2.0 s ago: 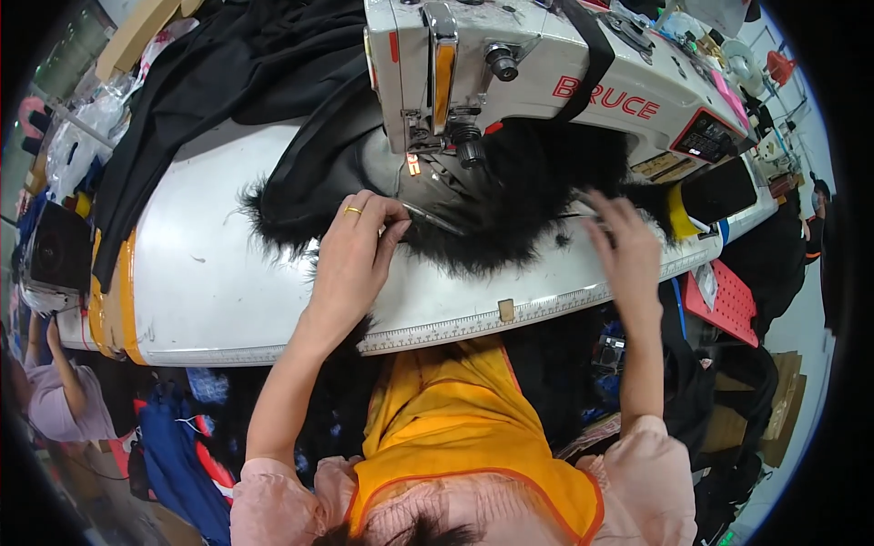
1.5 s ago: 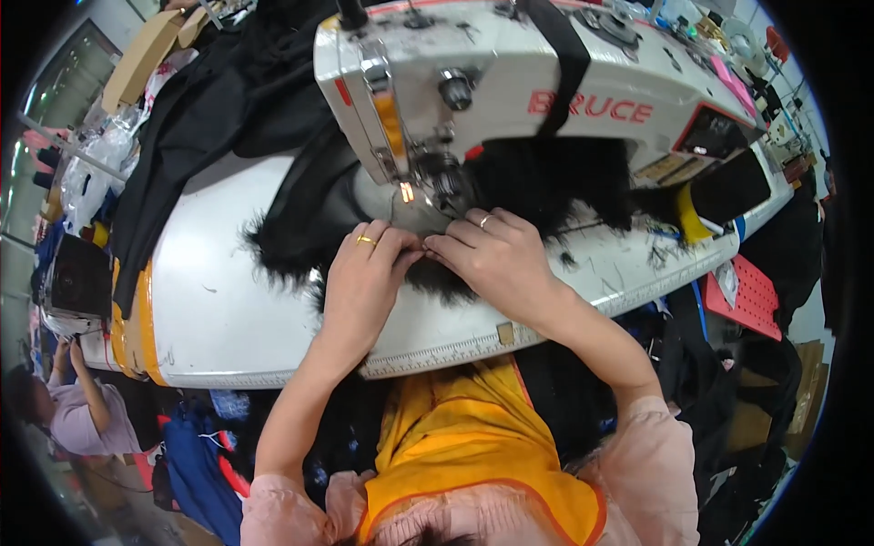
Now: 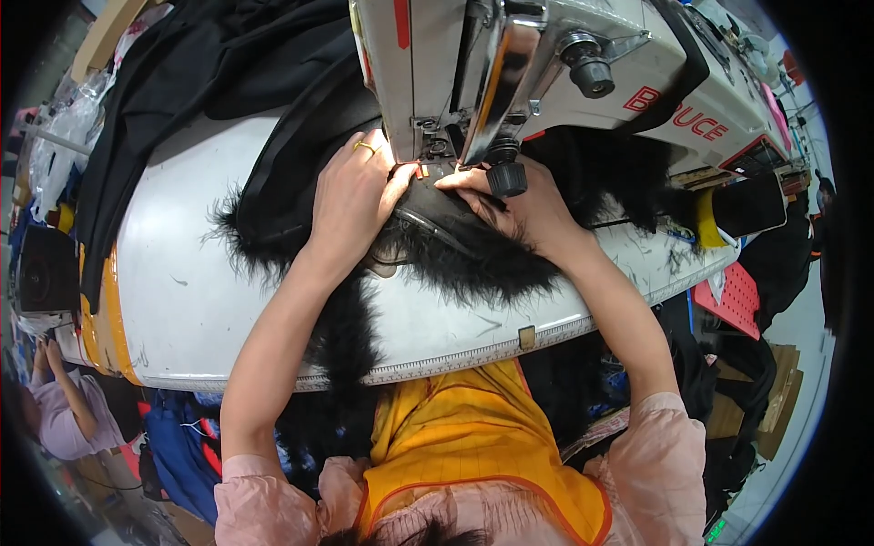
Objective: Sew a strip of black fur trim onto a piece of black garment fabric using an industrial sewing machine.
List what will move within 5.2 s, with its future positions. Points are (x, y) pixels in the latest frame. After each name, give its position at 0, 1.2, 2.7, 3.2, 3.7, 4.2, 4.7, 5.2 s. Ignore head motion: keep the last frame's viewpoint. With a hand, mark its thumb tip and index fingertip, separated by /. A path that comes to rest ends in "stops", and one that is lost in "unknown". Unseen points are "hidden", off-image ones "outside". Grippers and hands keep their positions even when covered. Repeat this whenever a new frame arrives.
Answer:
black garment fabric piece: (417, 202) (408, 195) (433, 196) (435, 188) (414, 185) (411, 194) (430, 201) (436, 196)
black fur trim strip: (348, 321) (338, 322) (348, 310) (353, 309) (334, 300) (349, 315) (344, 310) (354, 297)
left hand: (408, 173)/(389, 164) (379, 216)/(387, 185) (390, 207)/(411, 189) (383, 199)/(410, 178) (361, 202)/(381, 184) (377, 225)/(394, 203) (378, 222)/(406, 204) (384, 203)/(409, 185)
right hand: (470, 195)/(448, 181) (510, 195)/(518, 175) (517, 210)/(501, 193) (514, 201)/(488, 181) (513, 204)/(481, 172) (490, 222)/(449, 196) (514, 211)/(508, 204) (512, 205)/(511, 195)

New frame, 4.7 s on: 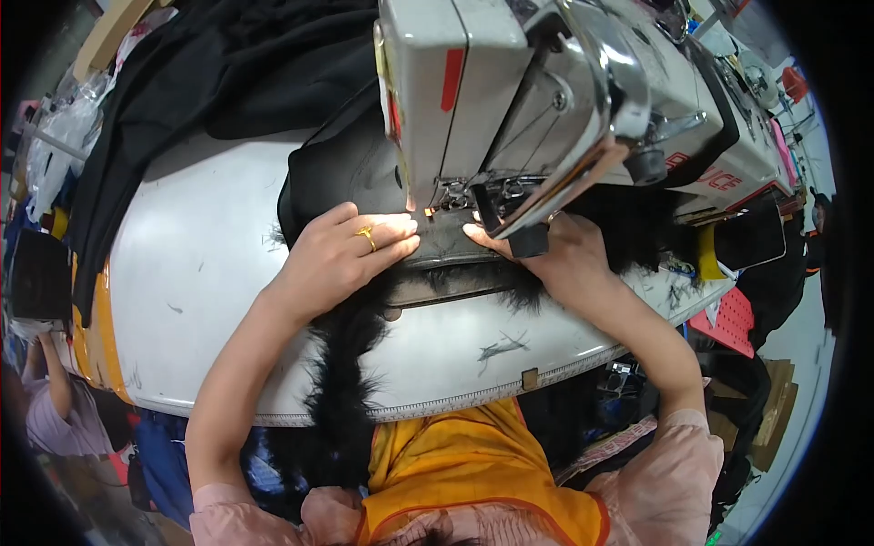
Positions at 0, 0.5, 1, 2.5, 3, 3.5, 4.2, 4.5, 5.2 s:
black garment fabric piece: (434, 239) (440, 234) (402, 219) (434, 247) (446, 229) (449, 224) (448, 238) (433, 255) (453, 231)
black fur trim strip: (344, 348) (354, 335) (230, 200) (233, 211) (236, 231) (237, 220) (240, 223) (242, 222) (261, 203)
left hand: (380, 259)/(410, 242) (387, 240)/(414, 223) (116, 222)/(125, 202) (386, 259)/(410, 240) (378, 248)/(408, 228) (387, 233)/(417, 217) (381, 255)/(399, 240) (379, 269)/(402, 254) (385, 234)/(417, 211)
right hand: (518, 250)/(513, 243) (517, 244)/(516, 235) (507, 234)/(510, 227) (496, 250)/(451, 222) (509, 223)/(501, 212) (510, 223)/(520, 224) (547, 269)/(504, 238) (496, 258)/(454, 232) (499, 219)/(500, 211)

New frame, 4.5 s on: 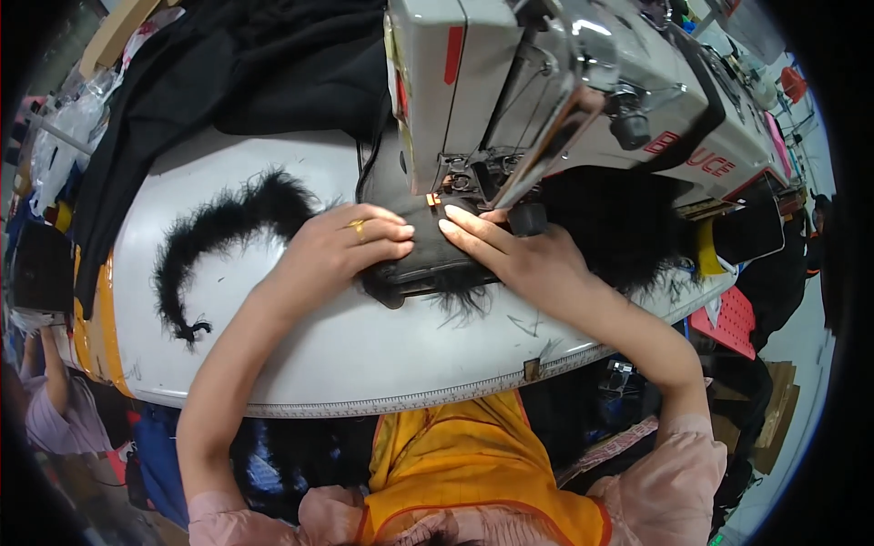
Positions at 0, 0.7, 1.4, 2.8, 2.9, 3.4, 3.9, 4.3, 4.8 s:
black garment fabric piece: (434, 246) (454, 223) (456, 239) (451, 226) (447, 223) (467, 228) (456, 222) (432, 238) (462, 230)
black fur trim strip: (246, 212) (265, 193) (261, 207) (258, 215) (250, 221) (259, 220) (446, 342) (471, 331) (515, 352)
left hand: (380, 260)/(403, 245) (386, 225)/(418, 202) (391, 261)/(418, 248) (391, 229)/(417, 212) (387, 230)/(412, 211) (385, 251)/(406, 231) (371, 239)/(382, 214) (372, 263)/(397, 234) (393, 262)/(426, 242)
right hand: (496, 250)/(454, 223) (498, 211)/(499, 203) (538, 266)/(499, 229) (498, 229)/(498, 232) (504, 224)/(504, 227) (466, 397)/(436, 394) (393, 260)/(380, 259) (455, 257)/(427, 252) (519, 290)/(515, 276)

